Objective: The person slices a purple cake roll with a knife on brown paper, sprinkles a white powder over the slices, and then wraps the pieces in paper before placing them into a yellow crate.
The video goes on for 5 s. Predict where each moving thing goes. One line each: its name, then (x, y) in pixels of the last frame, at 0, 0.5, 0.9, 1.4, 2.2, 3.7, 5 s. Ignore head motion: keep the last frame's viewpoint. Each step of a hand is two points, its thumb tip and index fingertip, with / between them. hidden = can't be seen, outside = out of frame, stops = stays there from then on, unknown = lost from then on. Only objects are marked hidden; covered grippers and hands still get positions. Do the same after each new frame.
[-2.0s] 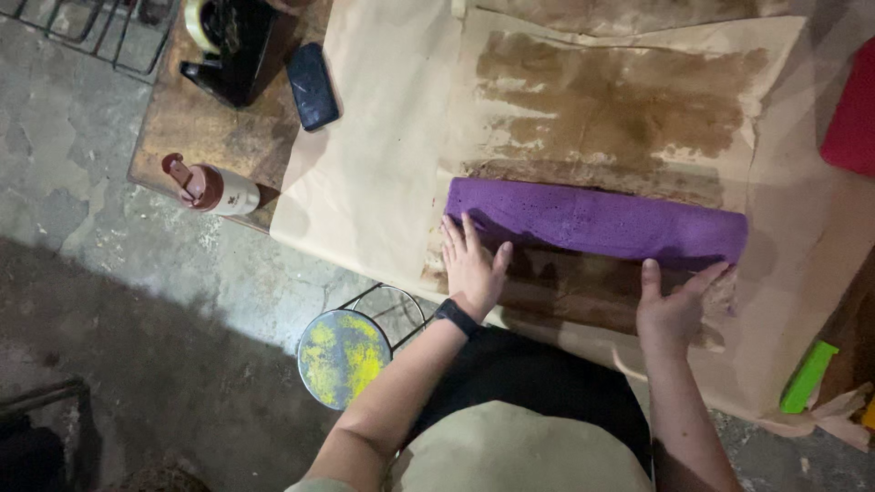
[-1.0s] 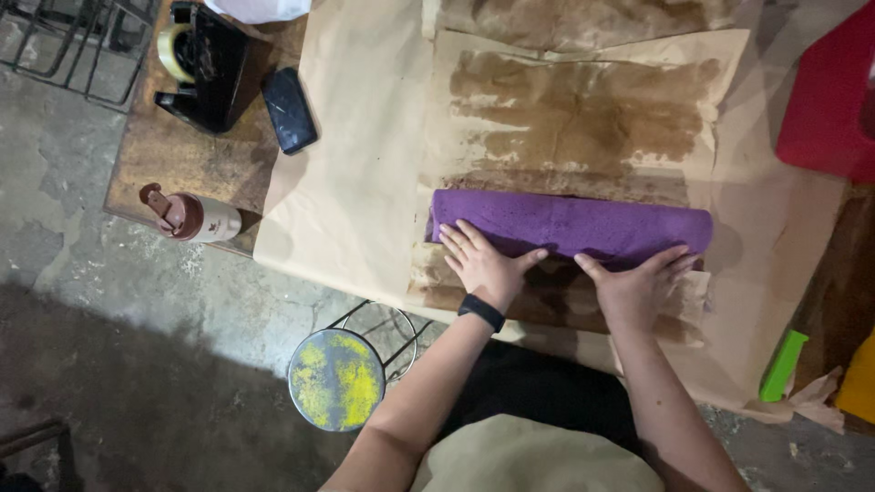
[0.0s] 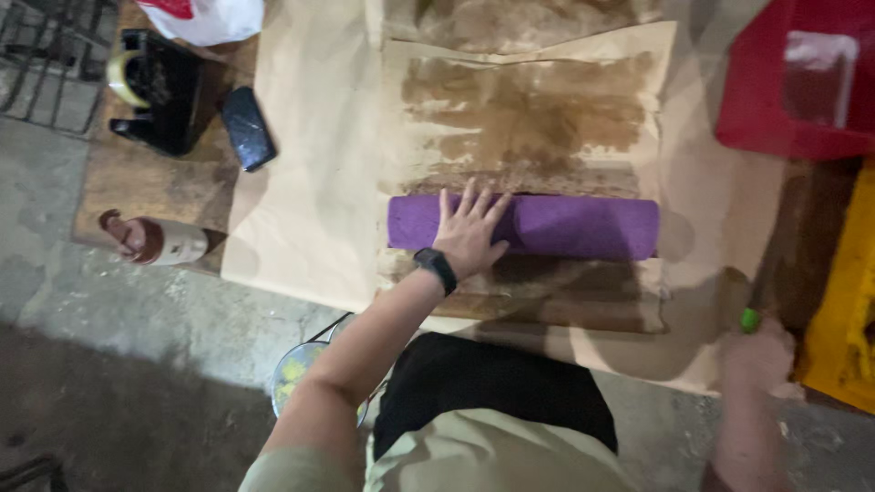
long knife with green handle: (756, 294) (594, 278) (522, 252) (520, 214) (534, 294) (693, 233) (653, 344)
left hand: (505, 246)/(505, 191) (509, 248)/(513, 194) (508, 247)/(509, 194) (507, 245)/(510, 195) (509, 242)/(512, 189) (615, 257)/(623, 199) (580, 222)/(567, 122)
right hand: (732, 327)/(765, 320) (582, 351)/(604, 319) (519, 319)/(539, 287) (516, 298)/(536, 259) (530, 379)/(545, 339) (626, 305)/(650, 276) (609, 405)/(628, 372)

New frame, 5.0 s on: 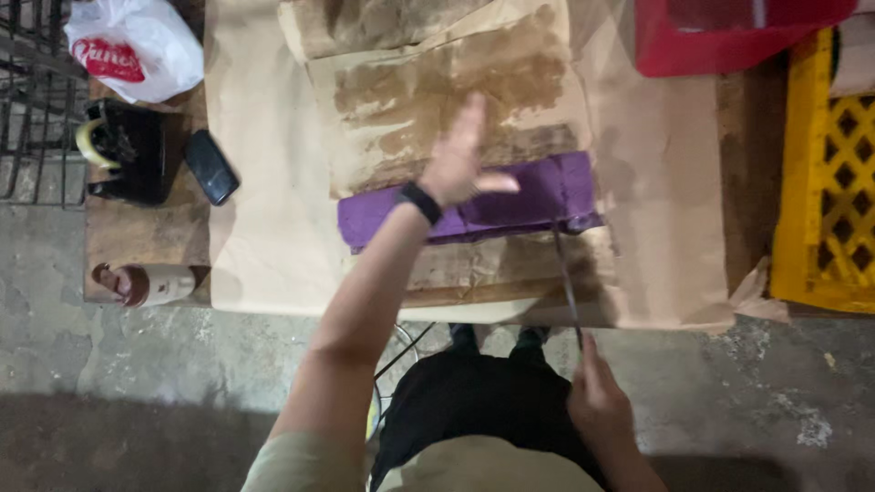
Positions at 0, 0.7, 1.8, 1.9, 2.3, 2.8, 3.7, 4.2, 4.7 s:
long knife with green handle: (570, 294) (519, 234) (525, 248) (534, 271) (552, 238) (550, 221) (549, 227) (564, 303) (506, 240)
left hand: (513, 191)/(474, 98) (501, 229)/(484, 150) (501, 220)/(491, 149) (500, 219)/(489, 149) (525, 229)/(514, 147) (527, 225)/(525, 159) (527, 224)/(524, 170) (525, 226)/(508, 132) (477, 230)/(463, 158)
right hand: (580, 368)/(591, 332) (520, 307)/(534, 273) (535, 326)/(546, 284) (543, 354)/(553, 318) (556, 321)/(572, 286) (554, 293)/(567, 258) (555, 298)/(564, 263) (579, 388)/(588, 356) (509, 311)/(522, 279)

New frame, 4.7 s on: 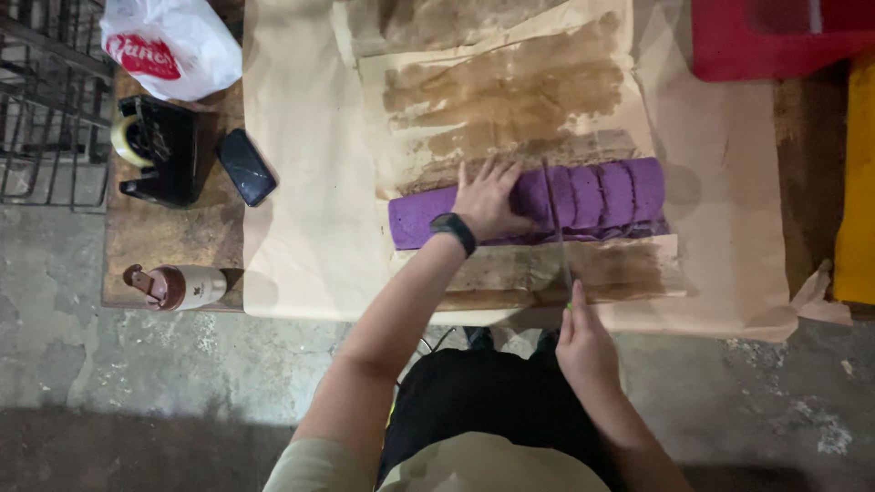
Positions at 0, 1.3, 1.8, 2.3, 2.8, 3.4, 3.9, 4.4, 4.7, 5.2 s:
long knife with green handle: (561, 243) (551, 239) (573, 307) (508, 242) (505, 240) (512, 250) (513, 254) (527, 320) (466, 269) (440, 251)
left hand: (533, 233)/(518, 161) (532, 230)/(523, 177) (528, 216)/(495, 123) (476, 232)/(453, 156) (496, 231)/(481, 165) (494, 228)/(482, 167) (498, 227)/(485, 167) (494, 231)/(455, 135) (404, 221)/(385, 156) (403, 248)/(388, 178)
right hand: (564, 315)/(577, 282) (555, 304)/(565, 271) (584, 396)/(597, 363) (513, 319)/(526, 286) (510, 313)/(520, 284) (517, 315)/(527, 278) (519, 320)/(529, 287) (538, 402)/(547, 363) (472, 348)/(485, 311) (443, 325)/(455, 293)

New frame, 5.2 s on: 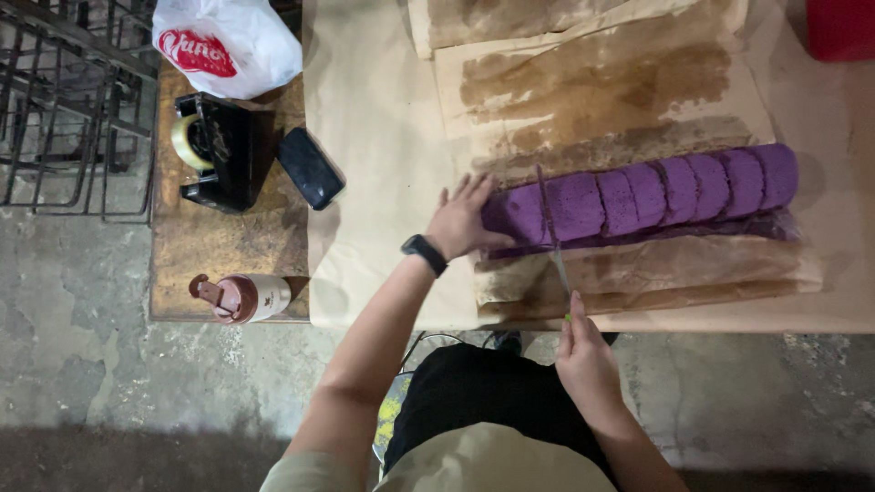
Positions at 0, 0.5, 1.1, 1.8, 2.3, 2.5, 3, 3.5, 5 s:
purple cake roll: (638, 197) (640, 186) (648, 196) (653, 189) (658, 196) (658, 196) (649, 195) stops
long knife with green handle: (556, 249) (539, 211) (556, 262) (598, 296) (604, 257) (597, 252) (595, 237) (581, 214) (548, 266)
left hand: (510, 248)/(490, 175) (541, 240)/(525, 182) (545, 243)/(526, 182) (550, 250)/(528, 151) (462, 162)/(526, 162) (477, 160)/(549, 168) (583, 244)/(557, 172) (579, 237)/(559, 177) (509, 253)/(499, 178)
right hand: (563, 326)/(575, 293) (557, 286)/(565, 252) (565, 327)/(576, 293) (625, 385)/(633, 349) (616, 343)/(629, 307) (614, 340)/(626, 303) (605, 312)/(615, 279) (600, 282)/(606, 248) (562, 346)/(570, 306)

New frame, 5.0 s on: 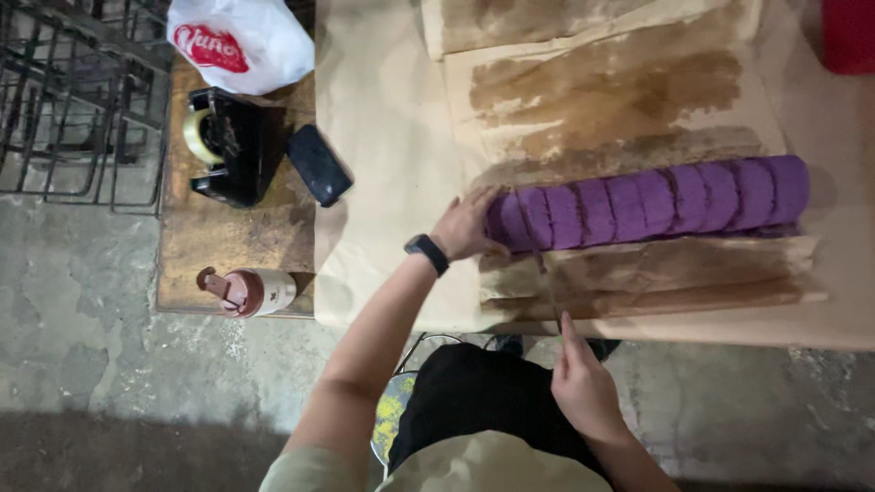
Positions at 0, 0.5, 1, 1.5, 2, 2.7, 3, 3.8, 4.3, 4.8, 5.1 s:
purple cake roll: (648, 202) (644, 199) (648, 201) (650, 199) (649, 235) stops
long knife with green handle: (544, 273) (531, 244) (529, 243) (538, 280) (648, 354) (689, 288) (704, 283) (678, 286) (763, 296) outside (866, 223)
stained brown paper sheet: (626, 154) (626, 154) (626, 154) (626, 154) (626, 154) (617, 190) (613, 181) (615, 179) (621, 182) (619, 186) (644, 192)
left hand: (506, 259)/(498, 185) (509, 251)/(500, 192) (513, 253)/(498, 197) (508, 243)/(496, 192) (511, 244)/(473, 163) (631, 335)/(624, 327) (698, 333)/(699, 328) (763, 286)/(770, 284) (724, 290)/(732, 293) (723, 297)/(736, 304) (754, 342)/(754, 354)
right hand: (557, 353)/(566, 314) (532, 313)/(543, 278) (534, 317)/(543, 280) (545, 363)/(554, 325) (667, 394)/(679, 357) (804, 307)/(783, 279) (813, 308)/(791, 282) (817, 297)/(789, 274) outside/(868, 285) outside outside

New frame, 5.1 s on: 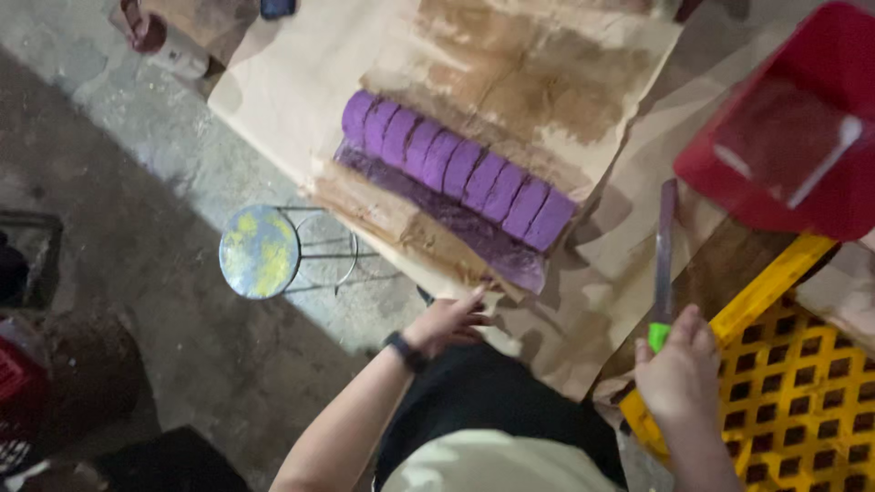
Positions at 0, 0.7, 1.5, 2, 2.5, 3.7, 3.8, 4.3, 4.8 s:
stained brown paper sheet: (495, 126) (511, 125) (502, 111) (451, 132) (496, 75) (448, 104) stops
left hand: (477, 290)/(484, 308) (495, 281)/(501, 296) (483, 298)/(480, 255) (477, 296)/(473, 264) (500, 264)/(499, 231) (322, 235)/(326, 208) (319, 234)/(326, 206) (309, 230)/(314, 204) (318, 229)/(325, 204)
right hand: (642, 333)/(695, 298) (527, 304)/(535, 249) (722, 117)/(740, 104) (715, 148)/(724, 142) (591, 127)/(584, 129) (512, 156)/(525, 147) (556, 166)/(574, 161) (414, 109)/(423, 105) (569, 185)/(577, 184)

